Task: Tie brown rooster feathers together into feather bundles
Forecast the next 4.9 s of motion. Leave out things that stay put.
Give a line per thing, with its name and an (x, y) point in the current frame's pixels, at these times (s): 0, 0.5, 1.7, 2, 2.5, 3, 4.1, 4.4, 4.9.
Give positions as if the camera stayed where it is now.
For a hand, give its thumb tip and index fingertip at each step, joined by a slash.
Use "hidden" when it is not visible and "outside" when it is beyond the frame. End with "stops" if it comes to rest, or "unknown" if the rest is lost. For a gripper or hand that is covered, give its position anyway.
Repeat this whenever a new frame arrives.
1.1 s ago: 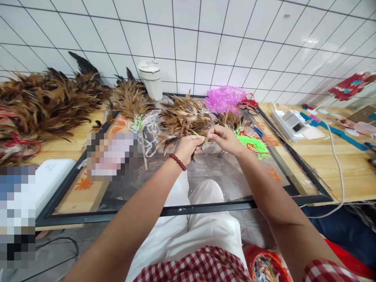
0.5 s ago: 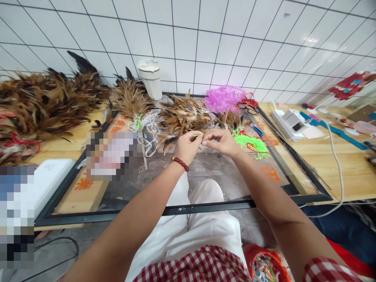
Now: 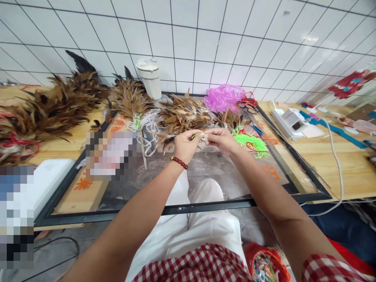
single brown rooster feather: hidden hidden hidden hidden (233, 120) (213, 126) (210, 130) (205, 134) (205, 135)
left hand: (202, 134)/(204, 133) (205, 131)/(202, 132) (202, 131)/(201, 132) (200, 131)/(199, 134) (200, 132)/(199, 134) (200, 133)/(199, 135) (205, 140)/(205, 147) (207, 143)/(207, 145) (196, 130)/(194, 134)
right hand: (205, 137)/(203, 135) (203, 139)/(204, 140) (207, 143)/(212, 142) (233, 124)/(231, 125) (233, 122)/(233, 117) (213, 126)/(212, 127) (204, 132)/(204, 132) (203, 134)/(203, 132) (209, 137)/(205, 138)

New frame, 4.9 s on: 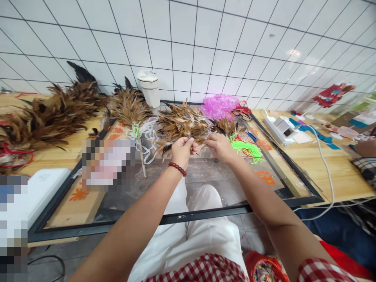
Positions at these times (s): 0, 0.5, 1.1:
left hand: (194, 137)/(192, 142) (197, 139)/(196, 143) (203, 143)/(202, 145)
right hand: (207, 144)/(203, 144) (208, 135)/(209, 140) (200, 139)/(201, 140)

